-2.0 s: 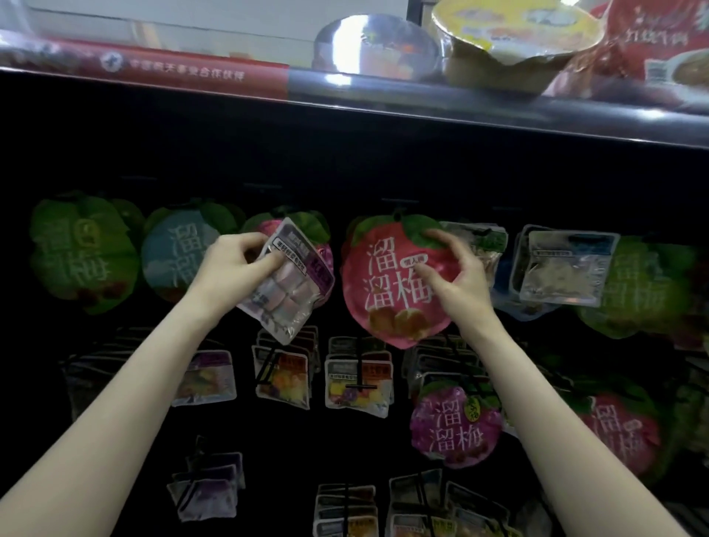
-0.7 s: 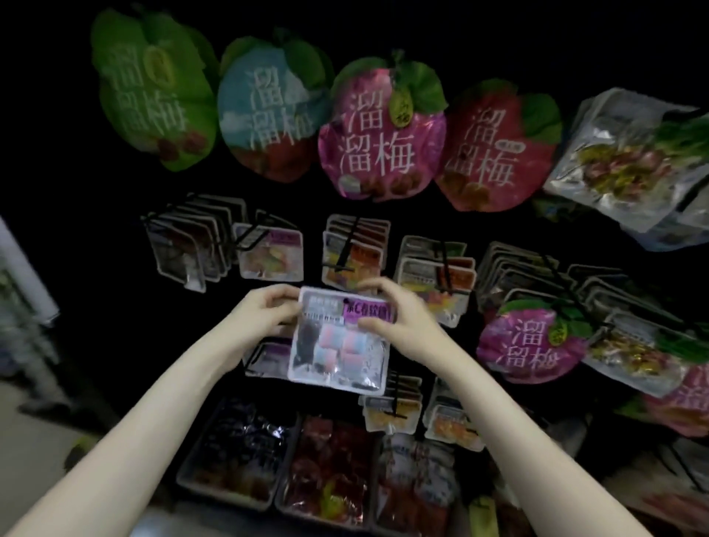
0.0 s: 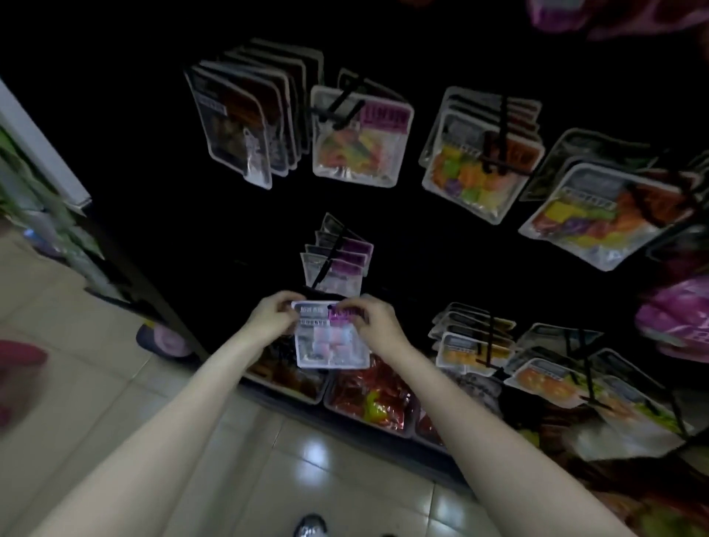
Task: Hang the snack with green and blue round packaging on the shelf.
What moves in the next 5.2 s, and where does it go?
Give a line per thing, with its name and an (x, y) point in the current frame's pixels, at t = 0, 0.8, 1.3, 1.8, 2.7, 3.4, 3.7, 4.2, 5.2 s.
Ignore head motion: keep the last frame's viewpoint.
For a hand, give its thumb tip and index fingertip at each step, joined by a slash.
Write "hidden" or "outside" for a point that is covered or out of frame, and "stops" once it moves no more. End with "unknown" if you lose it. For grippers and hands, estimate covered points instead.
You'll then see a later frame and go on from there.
purple-label marshmallow packet: (330, 334) (326, 280) (332, 281) stops
magenta plum pouch with green leaves: (678, 313) (678, 313) (678, 313) (678, 313) (704, 308) outside outside outside outside
left hand: (297, 309)/(305, 301) (297, 278)/(295, 256) (392, 347)/(408, 334) (526, 400)/(540, 379) (699, 379)/(700, 323) outside unknown
right hand: (356, 317)/(336, 308) (338, 304)/(338, 270) (480, 402)/(490, 376) (649, 448)/(671, 431) outside unknown

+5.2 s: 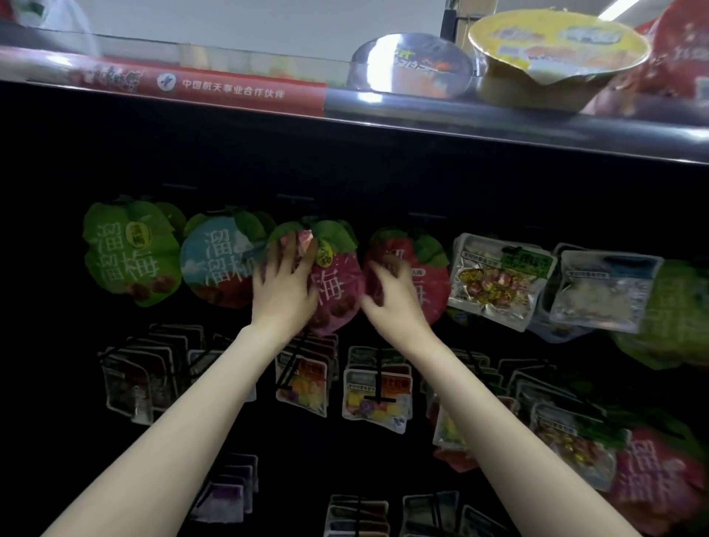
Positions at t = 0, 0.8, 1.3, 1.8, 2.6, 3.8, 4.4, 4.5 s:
magenta plum pouch with green leaves: (321, 277) (305, 277) stops
orange-label fruit chew packet: (377, 400) (377, 400) (377, 400) (373, 397) (375, 452) (286, 424) (277, 423) (276, 421)
left hand: (315, 278)/(310, 233) (424, 325)/(428, 288) (398, 383)/(386, 353) (350, 454)/(336, 400) (311, 414)/(322, 390) (274, 378)/(273, 378) (264, 378)/(262, 377) (262, 375)/(262, 375)
right hand: (361, 289)/(366, 253) (518, 279)/(542, 250) (473, 393)/(471, 367) (400, 395)/(398, 371) (389, 430)/(388, 432) (318, 392)/(309, 387) (311, 394)/(296, 386) (310, 391)/(296, 383)

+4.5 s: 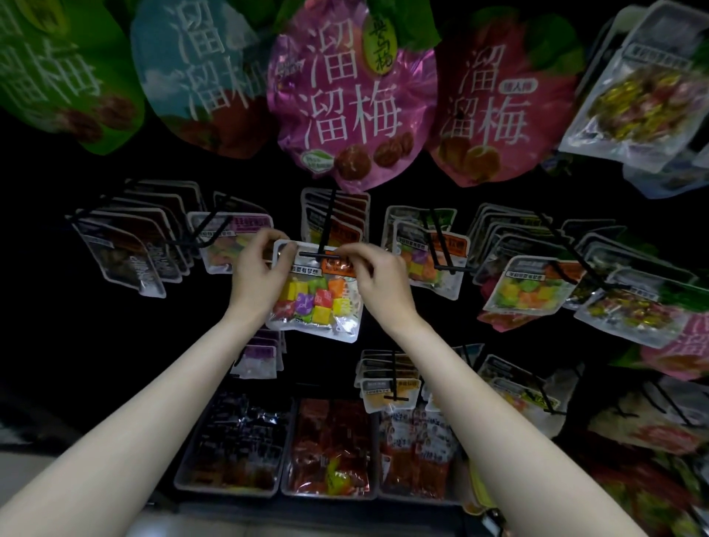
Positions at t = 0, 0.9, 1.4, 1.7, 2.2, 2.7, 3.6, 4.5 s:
orange-label fruit chew packet: (316, 292) (335, 242) (331, 240) (331, 240) (331, 240) (331, 240) hidden hidden
orange-label fruit chew packet: (430, 260) (421, 273) (390, 336) (341, 315) (328, 298) (328, 293) (328, 260) (328, 260)
orange-label fruit chew packet: (534, 287) (534, 287) (534, 287) (534, 287) (534, 287) (534, 287) (534, 287) (523, 347)
left hand: (292, 241)/(292, 241) (366, 285)/(372, 260) (378, 287)/(382, 295) (323, 281)/(324, 283) (314, 256)/(315, 251) (308, 255)/(313, 249) (409, 309)/(417, 295) (506, 324)/(506, 314)
right hand: (355, 259)/(336, 250) (444, 267)/(440, 262) (406, 302)/(404, 285) (369, 282)/(348, 265) (367, 279)/(346, 245) (369, 268)/(344, 242) (530, 319)/(562, 310) (555, 341)/(553, 332)

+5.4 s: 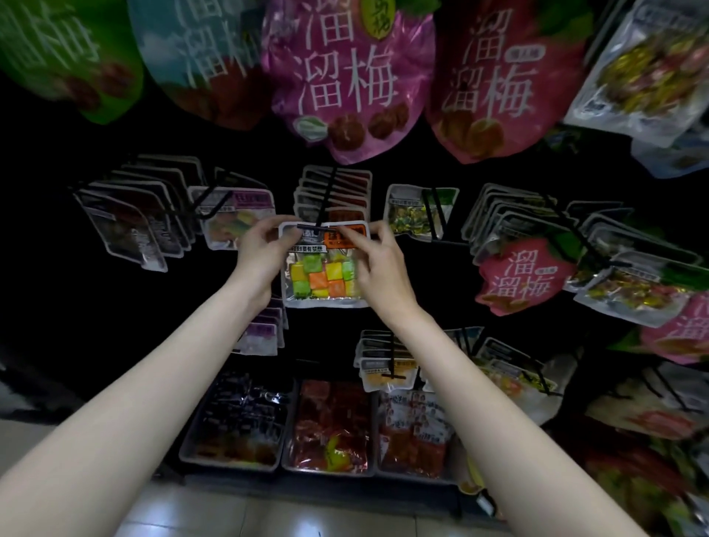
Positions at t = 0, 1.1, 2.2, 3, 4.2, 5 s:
orange-label fruit chew packet: (325, 265) (344, 246) stops
red plum pouch with green leaves: (525, 271) (529, 270) (565, 308) (561, 69) (565, 95) (539, 105)
left hand: (299, 230)/(301, 218) (392, 289)/(402, 278) (514, 309)/(526, 270) (542, 34)/outside (581, 17)/outside (476, 237)/(478, 221)
right hand: (359, 253)/(342, 220) (516, 306)/(507, 294) (641, 297)/(653, 294) (673, 6)/outside (645, 38)/outside (599, 282)/(584, 271)

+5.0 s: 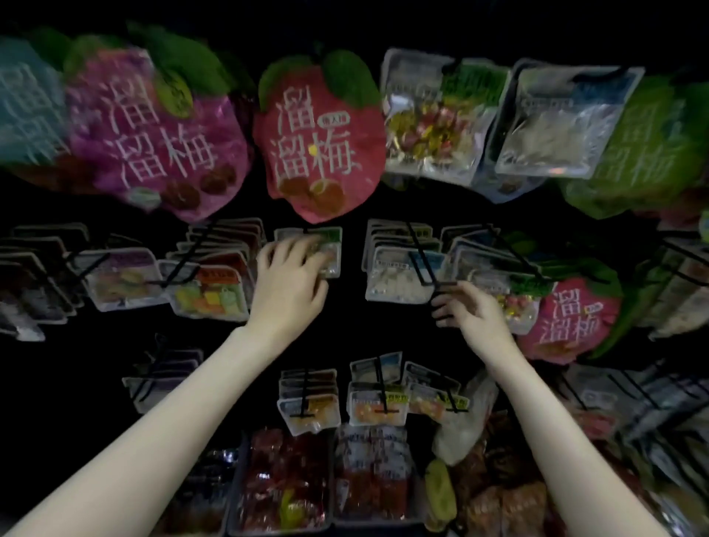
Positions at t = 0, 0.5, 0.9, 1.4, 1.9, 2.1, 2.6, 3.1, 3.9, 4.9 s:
pair of yellow-label jelly bean packets: (379, 405) (379, 405) (379, 415) (414, 440) (417, 372) (401, 365) (391, 355) (400, 342) (456, 349) (455, 344)
blue-label white candy packet: (404, 276) (404, 276) (404, 276) (404, 276) (404, 276) (404, 276) (404, 276) (404, 276) (412, 295) (424, 294)
left hand: (318, 273)/(328, 258) (331, 412)/(332, 401) (319, 414)/(326, 395) (358, 398)/(367, 382) (387, 349)/(388, 351) (375, 337)/(374, 343) (359, 323)/(355, 333) (348, 306)/(346, 317) (407, 274)/(408, 275) (407, 288)/(401, 273)
right hand: (448, 301)/(432, 292) (402, 401)/(393, 375) (401, 409)/(398, 394) (425, 414)/(425, 408) (446, 339)/(439, 325) (423, 337)/(424, 325) (417, 323)/(415, 313) (452, 326)/(447, 324) (464, 317)/(461, 302) (464, 311)/(464, 305)

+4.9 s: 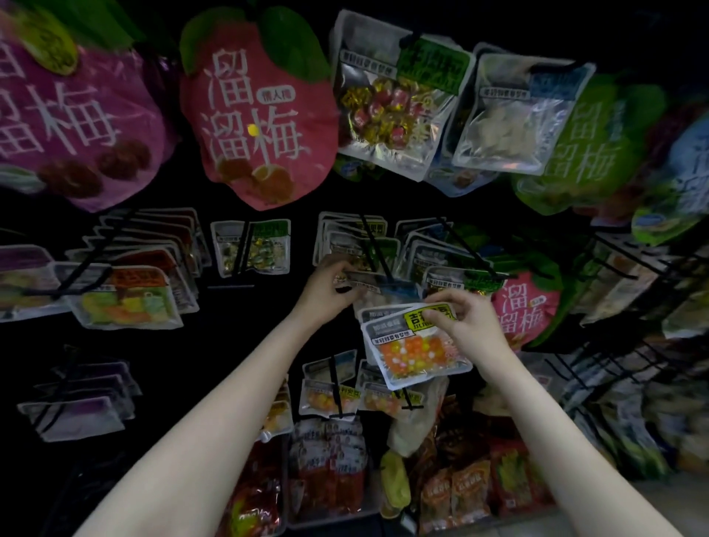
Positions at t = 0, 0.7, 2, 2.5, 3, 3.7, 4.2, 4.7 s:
pair of yellow-label jelly bean packets: (412, 343) (407, 341) (377, 313) (368, 300) stops
blue-label white candy packet: (380, 291) (385, 284) (273, 344) (276, 362) (266, 488) (291, 457) (342, 447) (359, 461)
yellow-label jelly bean packet: (330, 400) (330, 400) (330, 400) (330, 400) (330, 400) (330, 400) (332, 397) (307, 472)
left hand: (362, 286)/(356, 269) (363, 307)/(361, 285) (273, 304)/(281, 300) (264, 325)/(271, 324) (232, 459)/(243, 456) (237, 430)/(235, 413) (313, 402)/(321, 371) (303, 450)/(304, 442)
right hand: (422, 310)/(421, 304) (410, 305)/(408, 300) (399, 281)/(401, 270) (395, 296)/(419, 280) (277, 461)/(279, 462) (302, 440)/(301, 440) (354, 432)/(352, 431) (366, 427)/(362, 427)

